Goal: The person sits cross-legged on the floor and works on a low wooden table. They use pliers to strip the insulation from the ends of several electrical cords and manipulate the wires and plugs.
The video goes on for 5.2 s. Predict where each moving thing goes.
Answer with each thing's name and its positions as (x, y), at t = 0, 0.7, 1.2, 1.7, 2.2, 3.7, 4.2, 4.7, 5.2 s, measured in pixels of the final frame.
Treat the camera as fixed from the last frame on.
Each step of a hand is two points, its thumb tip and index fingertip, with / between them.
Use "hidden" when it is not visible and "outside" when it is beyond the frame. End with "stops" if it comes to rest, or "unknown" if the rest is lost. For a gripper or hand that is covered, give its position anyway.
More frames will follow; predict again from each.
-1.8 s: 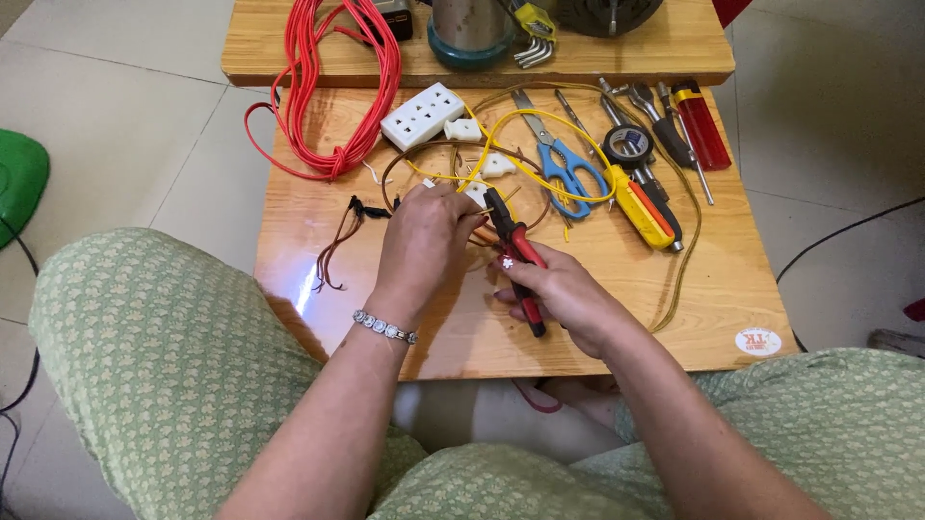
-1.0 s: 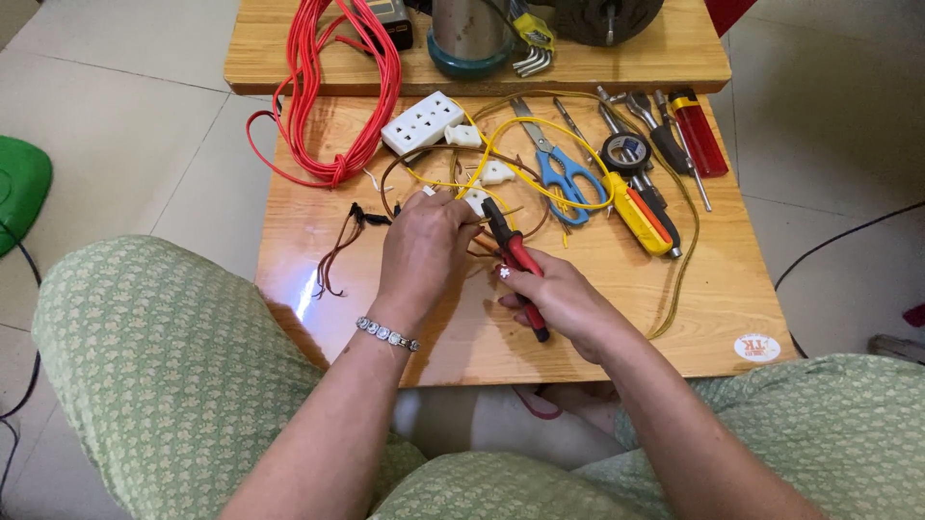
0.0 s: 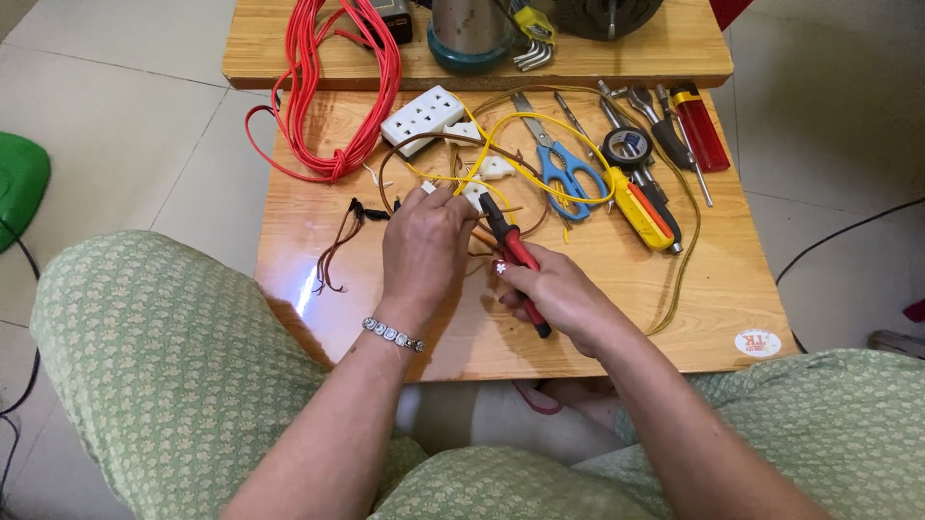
red and black pliers: (513, 250) (510, 243) (512, 246) (515, 249) (512, 243) (589, 252) (624, 273) stops
brown looped wire: (441, 134) (439, 137) (438, 141) (449, 151) (450, 149) (464, 145) stops
left hand: (470, 218)/(476, 220) (477, 215)/(479, 217) (475, 219)/(480, 223) (472, 216)/(482, 226) (474, 214)/(478, 240) (484, 239)/(493, 239) (491, 261)/(495, 261) (493, 256)/(500, 260) (505, 248)/(510, 248)
right hand: (501, 269)/(499, 261) (501, 259)/(496, 253) (502, 265)/(503, 249) (504, 261)/(496, 259) (504, 268)/(502, 253) (581, 277)/(605, 229) (520, 266)/(518, 250) (519, 256)/(518, 261) (528, 228)/(523, 248)

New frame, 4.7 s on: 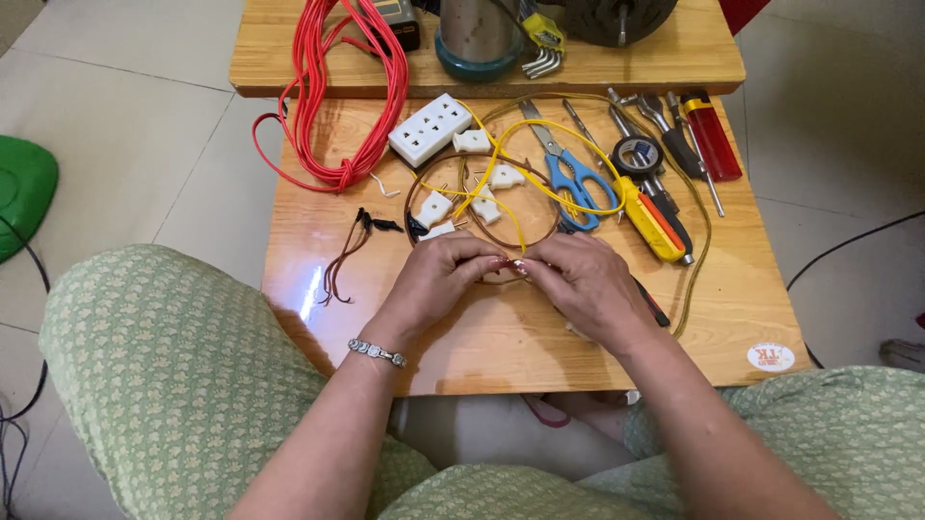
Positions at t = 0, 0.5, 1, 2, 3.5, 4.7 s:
red and black pliers: (646, 299) (646, 299) (646, 299) (593, 251) (609, 236) (544, 274)
left hand: (499, 263)/(506, 267) (511, 255)/(516, 255) (505, 259)/(510, 252) (495, 242)/(499, 226) stops
right hand: (525, 263)/(524, 268) (534, 234)/(529, 254) (521, 235)/(519, 258) (583, 250)/(586, 240) (586, 262)/(563, 239) (527, 293)/(508, 279)

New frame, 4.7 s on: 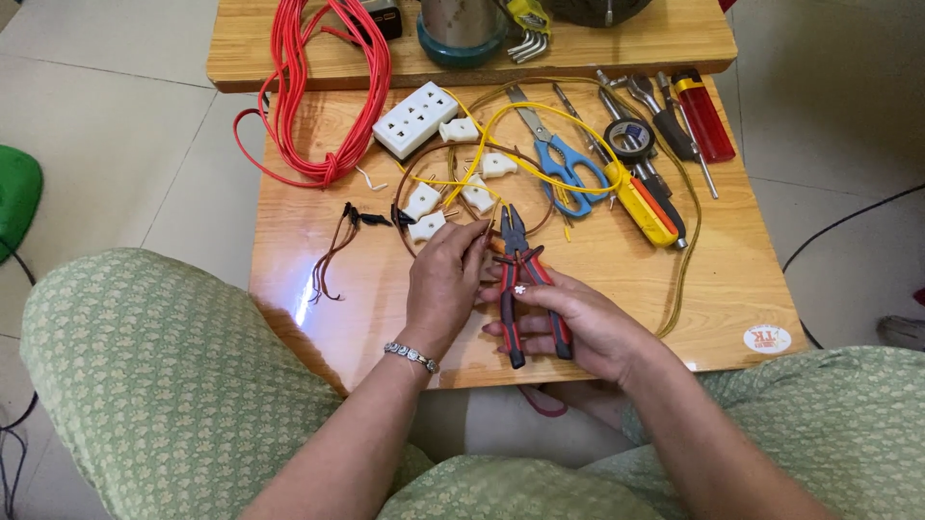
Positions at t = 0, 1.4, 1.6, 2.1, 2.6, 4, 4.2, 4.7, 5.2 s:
right hand: (516, 288)/(497, 274) (521, 303)/(511, 291) (519, 301)/(514, 290) (527, 301)/(528, 270) (524, 297)/(529, 257) (501, 284)/(502, 262) (501, 282)/(493, 267) (519, 271)/(502, 259) (515, 266)/(500, 248)

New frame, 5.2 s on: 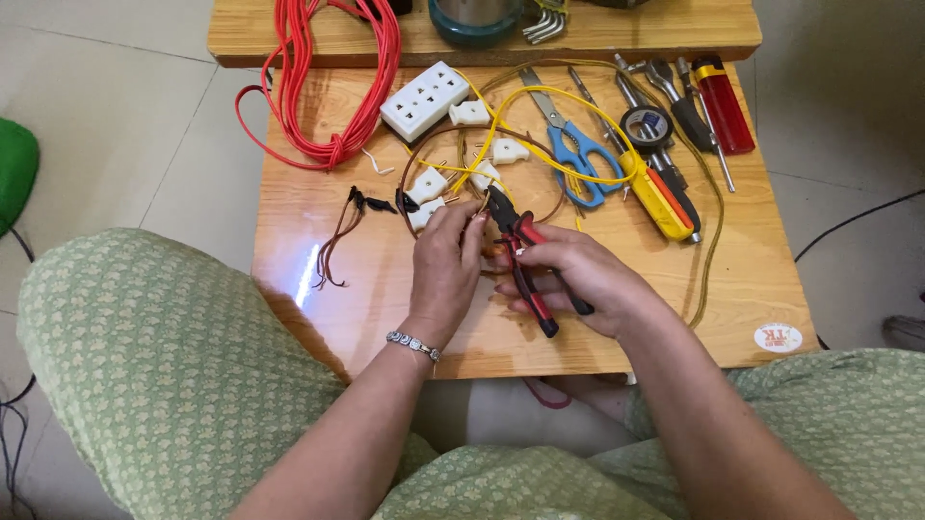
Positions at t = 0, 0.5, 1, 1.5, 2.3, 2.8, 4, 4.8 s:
red and black pliers: (523, 243) (528, 230) (526, 226) (558, 202) (578, 225) (574, 229) (547, 240) (542, 241)
left hand: (479, 217)/(483, 205) (484, 221)/(490, 206) (480, 218)/(488, 208) (491, 246)/(506, 242) (506, 252)/(503, 231) (491, 222)/(491, 219) (492, 213)/(499, 211) (496, 214)/(504, 216)
right hand: (525, 255)/(509, 235) (528, 259)/(520, 212) (532, 259)/(522, 210) (549, 227)/(547, 214) (581, 254)/(573, 229) (573, 261)/(569, 233) (548, 274)/(542, 234) (546, 272)/(535, 234)

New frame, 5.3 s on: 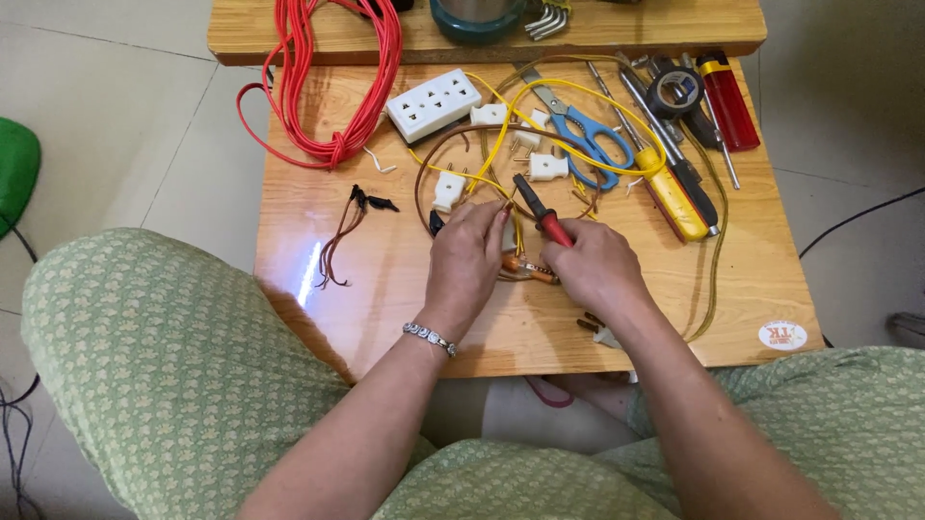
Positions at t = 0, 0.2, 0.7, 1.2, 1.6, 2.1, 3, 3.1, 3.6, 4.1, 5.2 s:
red and black pliers: (551, 225) (549, 226) (550, 224) (551, 225) (552, 227) (551, 228) (584, 239) (589, 239) (592, 241) (536, 272) (520, 269)
brown looped wire: (486, 127) (488, 124) (490, 123) (489, 124) (491, 125) (483, 122) (491, 125) (492, 125) (486, 119) (479, 113) (479, 109)
left hand: (503, 211)/(508, 203) (501, 215)/(504, 205) (499, 215)/(506, 206) (501, 216)/(507, 203) (502, 219)/(508, 202) (499, 212)/(504, 192) (503, 218)/(510, 206) (501, 221)/(509, 215) (490, 198)/(498, 184) (465, 182)/(473, 187) (464, 192)/(473, 177)
right hand: (550, 256)/(545, 240) (549, 257)/(544, 238) (544, 262)/(539, 246) (543, 259)/(540, 258) (548, 258)/(542, 252) (551, 253)/(546, 240) (585, 281)/(577, 264) (591, 279)/(583, 260) (587, 275)/(578, 267) (529, 287)/(519, 283) (518, 286)/(499, 284)

